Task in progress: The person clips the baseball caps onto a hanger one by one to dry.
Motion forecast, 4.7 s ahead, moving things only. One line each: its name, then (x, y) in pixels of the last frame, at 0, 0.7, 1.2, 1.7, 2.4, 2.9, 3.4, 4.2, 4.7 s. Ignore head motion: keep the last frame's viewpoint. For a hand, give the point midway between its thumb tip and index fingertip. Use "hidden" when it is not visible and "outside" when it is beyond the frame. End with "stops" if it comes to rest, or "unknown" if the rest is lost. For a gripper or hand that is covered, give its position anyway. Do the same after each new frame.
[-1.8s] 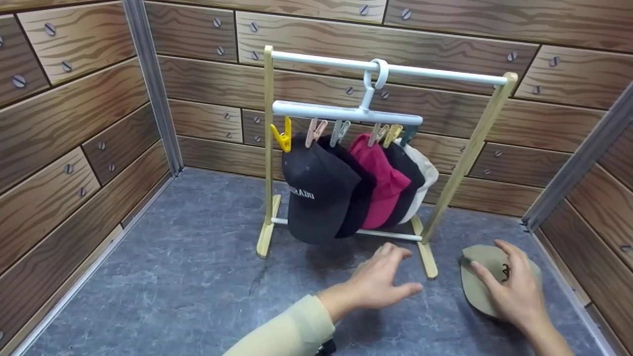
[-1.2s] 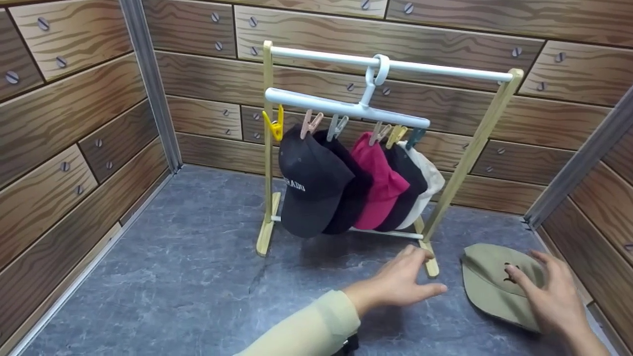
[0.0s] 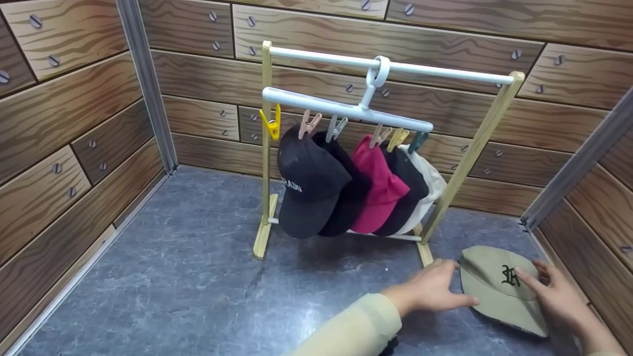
khaki baseball cap with black R: (503, 286) (503, 286) (500, 291) (492, 290) (465, 291) (435, 290) (403, 293) (368, 292) (348, 288)
left hand: (472, 284) (485, 300) (487, 297) (475, 274) (456, 257) (429, 251) (403, 254) (371, 249) (353, 244)

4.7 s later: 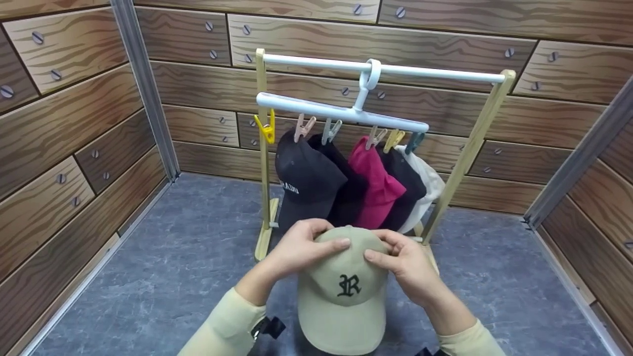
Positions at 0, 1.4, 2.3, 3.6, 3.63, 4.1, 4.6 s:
khaki baseball cap with black R: (343, 289) (284, 258) (270, 235) (265, 207) stops
left hand: (351, 246) (293, 210) (276, 187) (266, 159) stops
right hand: (370, 248) (308, 219) (291, 199) (282, 170) (282, 170) (282, 152) (271, 131)

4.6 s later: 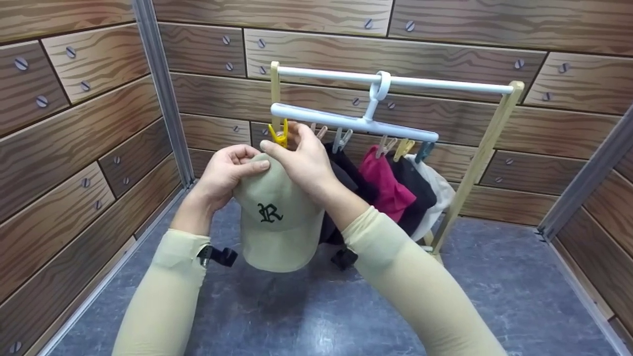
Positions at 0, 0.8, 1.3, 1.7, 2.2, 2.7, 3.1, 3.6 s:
right hand: (284, 139) (282, 140) (290, 146) (296, 145) (293, 150) (287, 151) stops

